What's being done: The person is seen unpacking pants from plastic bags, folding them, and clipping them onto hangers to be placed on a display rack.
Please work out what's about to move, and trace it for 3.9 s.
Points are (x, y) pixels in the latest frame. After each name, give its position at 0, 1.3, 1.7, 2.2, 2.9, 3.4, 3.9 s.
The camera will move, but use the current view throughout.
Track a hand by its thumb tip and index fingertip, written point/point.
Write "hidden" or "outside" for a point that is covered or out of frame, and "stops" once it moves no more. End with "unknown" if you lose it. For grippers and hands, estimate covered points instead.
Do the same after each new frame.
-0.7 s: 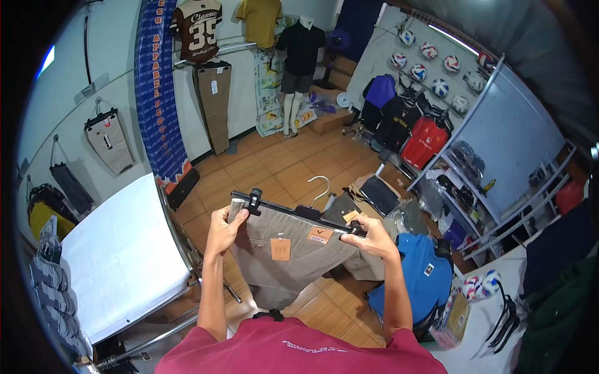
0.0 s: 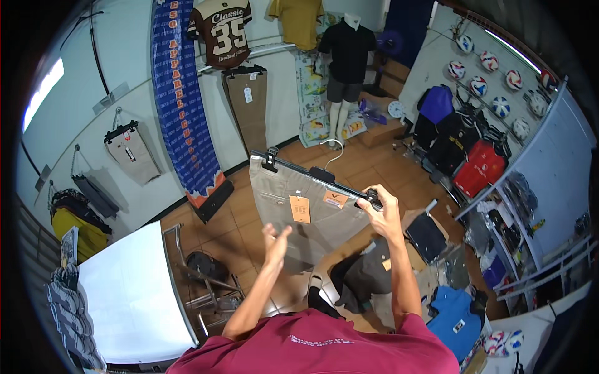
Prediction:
khaki pants on a black clip hanger: (304, 213) (275, 118) (266, 111) (260, 106) (246, 114) (247, 101) (245, 104)
left hand: (290, 229)/(274, 224) (294, 156)/(293, 156) (289, 144)/(288, 143) (284, 134)/(283, 134) (274, 139)/(274, 136) (275, 147)/(275, 146) (306, 180)/(306, 179)
right hand: (360, 202)/(366, 198) (301, 91)/(303, 91) (290, 82)/(292, 83) (274, 77)/(277, 78) (258, 83)/(259, 83) (258, 87)/(257, 87) (261, 96)/(261, 97)

